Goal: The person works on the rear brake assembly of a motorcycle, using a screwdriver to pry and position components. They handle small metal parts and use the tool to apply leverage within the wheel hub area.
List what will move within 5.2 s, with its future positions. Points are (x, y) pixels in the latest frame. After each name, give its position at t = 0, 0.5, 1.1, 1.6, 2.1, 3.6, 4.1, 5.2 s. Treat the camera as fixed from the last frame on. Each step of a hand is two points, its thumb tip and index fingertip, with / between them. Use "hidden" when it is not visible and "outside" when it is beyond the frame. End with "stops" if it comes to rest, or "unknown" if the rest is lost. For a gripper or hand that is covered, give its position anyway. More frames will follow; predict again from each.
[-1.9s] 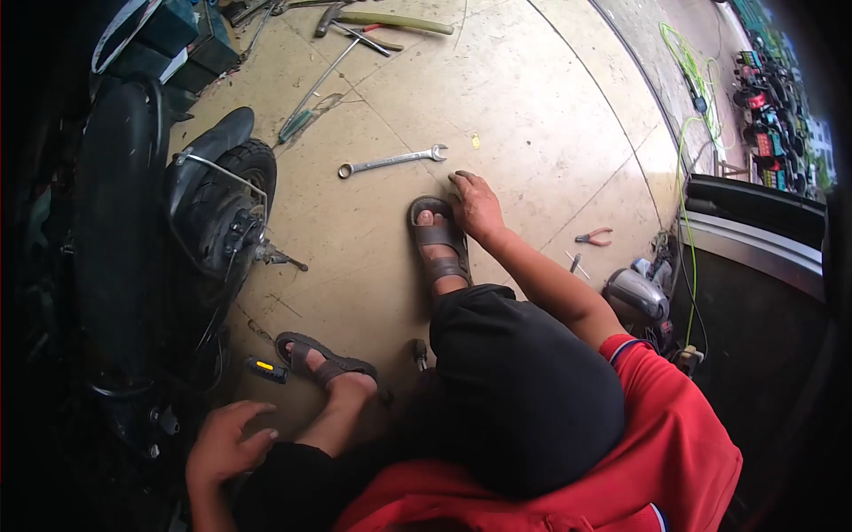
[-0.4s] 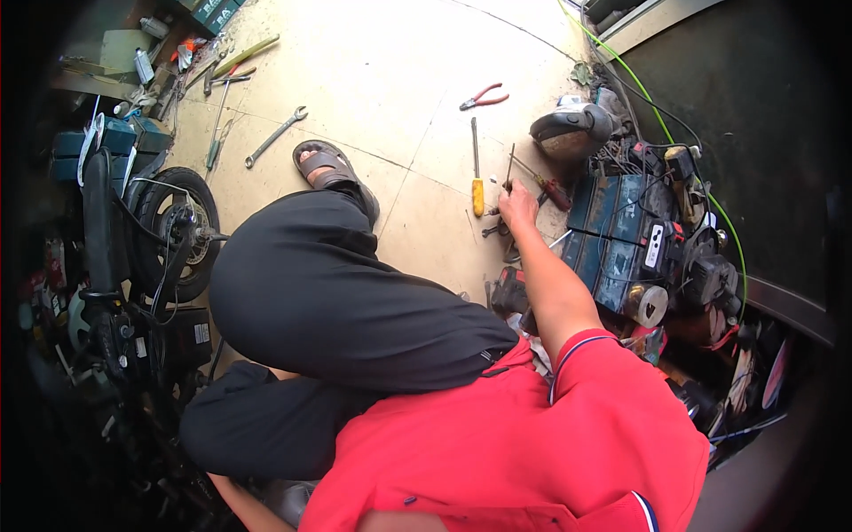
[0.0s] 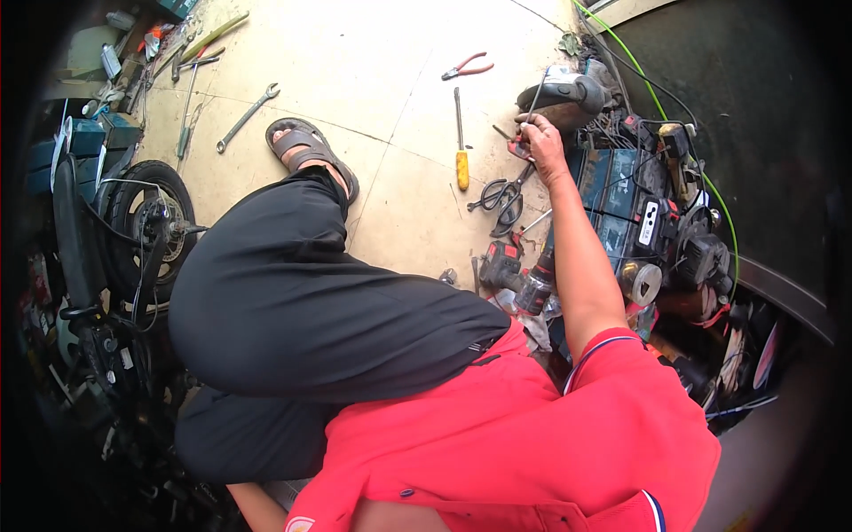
red T-handle hex key: (530, 112) (518, 200) (515, 200) (512, 201) (522, 197) (149, 305) (211, 195) (208, 227)
black scissors: (506, 196) (506, 196) (506, 193) (500, 185) (502, 168) stops
left hand: (203, 433)/(209, 424) (209, 424)/(215, 417) (214, 421)/(219, 414) (219, 421)/(224, 415) (220, 417)/(224, 411) (163, 303)/(161, 284) (134, 316)/(139, 308) (180, 233)/(188, 226)
right hand: (524, 126)/(515, 122) (530, 218)/(534, 216) (524, 229)/(529, 219) (530, 202)/(531, 204) (524, 198)/(530, 198) (167, 325)/(160, 300) (198, 201)/(197, 205) (225, 225)/(219, 221)

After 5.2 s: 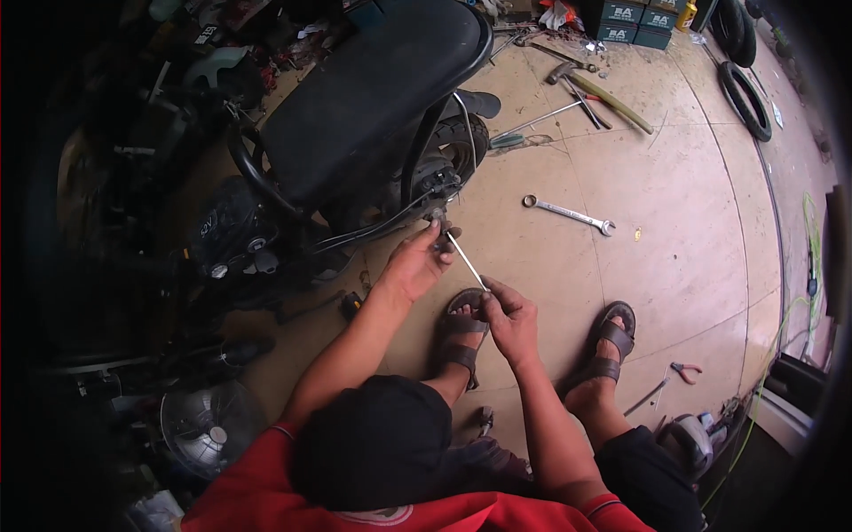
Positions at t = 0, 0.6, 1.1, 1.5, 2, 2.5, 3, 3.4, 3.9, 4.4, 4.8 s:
red T-handle hex key: (471, 269) (458, 270) (434, 256) (438, 245) (441, 243) stops
left hand: (435, 222)/(447, 227) (436, 227)/(446, 232) (409, 206)/(423, 210) (406, 199)/(422, 199) (411, 199)/(424, 198) (417, 207)/(426, 204) (437, 171)/(441, 166) (394, 169)/(385, 171) (399, 170)/(400, 180) (437, 164)/(443, 158) (445, 165)/(445, 158)
right hand: (489, 296)/(483, 279) (475, 293)/(466, 282) (444, 282)/(438, 269) (448, 272)/(441, 262) (454, 267)/(441, 259) (465, 258)/(454, 252) (456, 261)/(445, 251) (449, 263)/(439, 252) (456, 263)/(448, 254) stops

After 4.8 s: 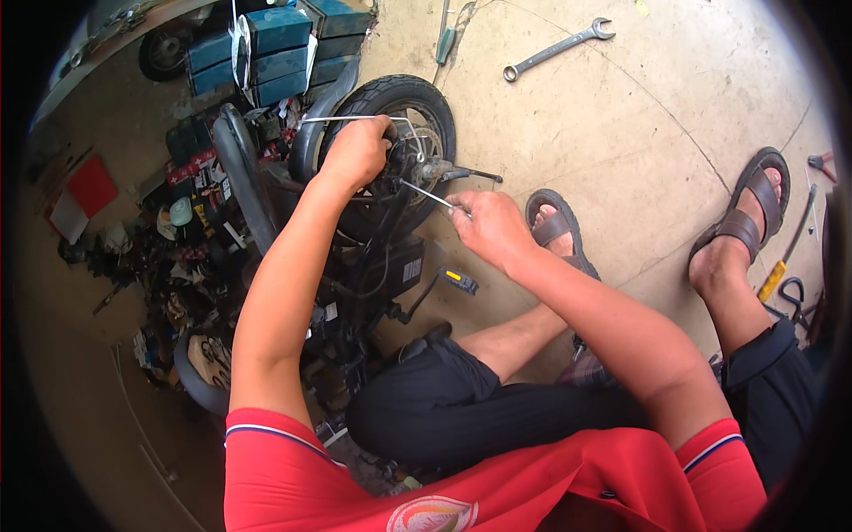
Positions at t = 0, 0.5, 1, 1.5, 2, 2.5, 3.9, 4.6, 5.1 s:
small dark bolt: hidden hidden hidden hidden (495, 153) hidden (544, 172) stops
left hand: (388, 143)/(387, 137) (388, 142)/(390, 137) (388, 146)/(388, 138) (380, 148)/(395, 133) (500, 159)/(510, 153) (538, 170)/(542, 154) (381, 172)/(399, 131) (391, 168)/(395, 131) (390, 171)/(395, 136)

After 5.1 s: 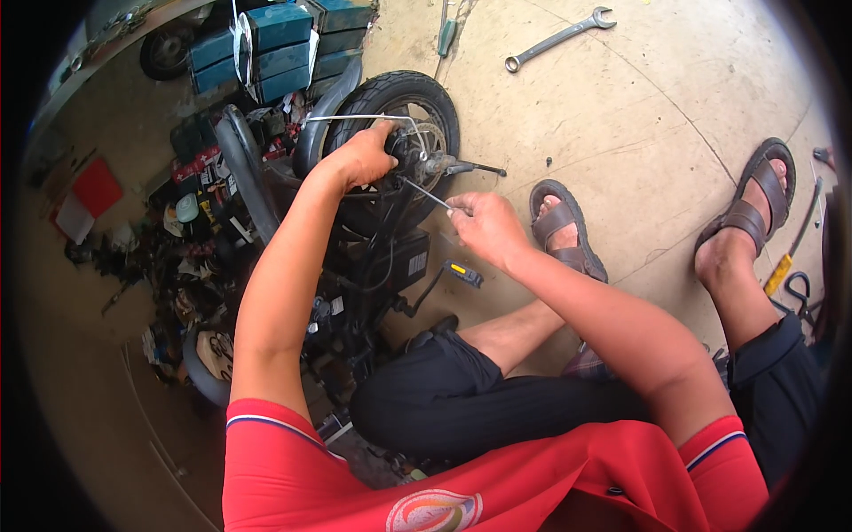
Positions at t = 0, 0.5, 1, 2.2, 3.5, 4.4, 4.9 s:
red T-handle hex key: (434, 198) (432, 196) (446, 198) (629, 122) stops
black brake caliper: (403, 150) (405, 148) (406, 149) (411, 149) (405, 150) (404, 141) (409, 134)
left hand: (395, 161)/(400, 127) (391, 160)/(401, 125) (390, 158)/(401, 126) (391, 158)/(404, 125) (385, 161)/(402, 123) (403, 208)/(388, 189) (400, 200)/(392, 214)
right hand: (457, 216)/(452, 208) (455, 213)/(448, 205) (469, 214)/(463, 206) (627, 174)/(630, 166) (561, 168)/(549, 154) (413, 143)/(411, 118) (416, 139)/(415, 112)

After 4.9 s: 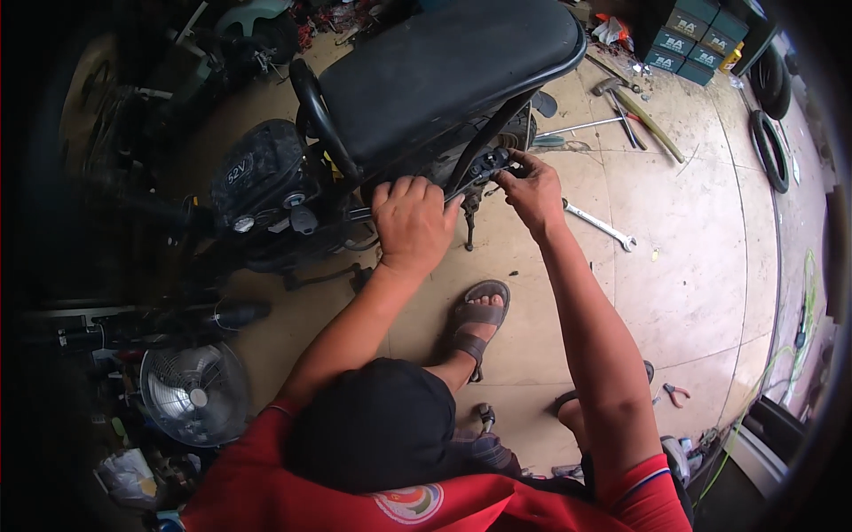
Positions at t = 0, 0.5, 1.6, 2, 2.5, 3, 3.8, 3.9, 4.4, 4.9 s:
black brake caliper: (491, 164) (484, 159) (475, 159) (471, 160) (473, 162) stops
left hand: (456, 201)/(437, 202) (445, 198)/(429, 200) (461, 161)/(470, 142) (455, 166)/(469, 155) (450, 165)/(472, 157) stops
right hand: (496, 174)/(506, 156) (493, 169)/(499, 153) (480, 172)/(485, 175) (475, 169)/(478, 154) (475, 172)/(478, 171) (477, 173)/(478, 166) (465, 209)/(465, 199) (460, 204)/(463, 193) (455, 189)/(461, 185) (452, 192)/(457, 185)

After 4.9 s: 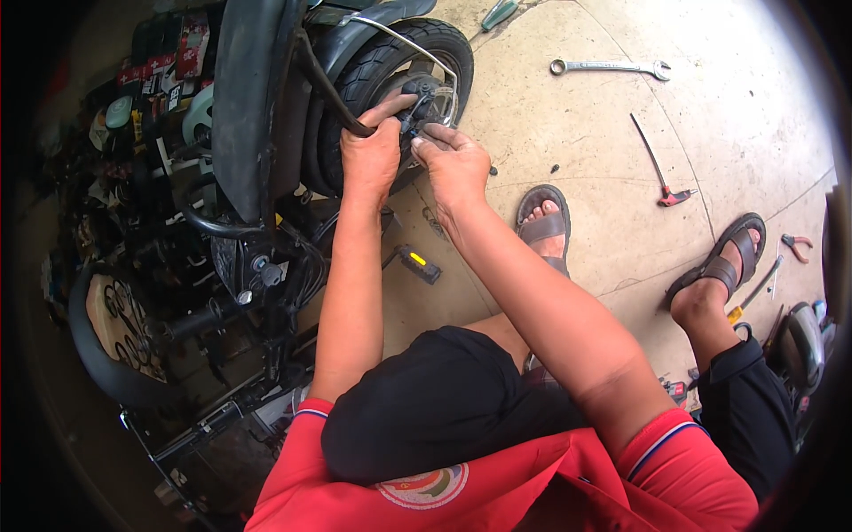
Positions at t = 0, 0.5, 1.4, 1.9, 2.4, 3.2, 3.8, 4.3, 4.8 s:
right hand: (419, 139)/(425, 127) (420, 135)/(423, 134) (422, 129)/(432, 147) (420, 134)/(431, 142) (426, 129)/(424, 150) (421, 137)/(434, 148) (415, 132)/(417, 153) (422, 133)/(429, 151) (417, 137)/(427, 152)

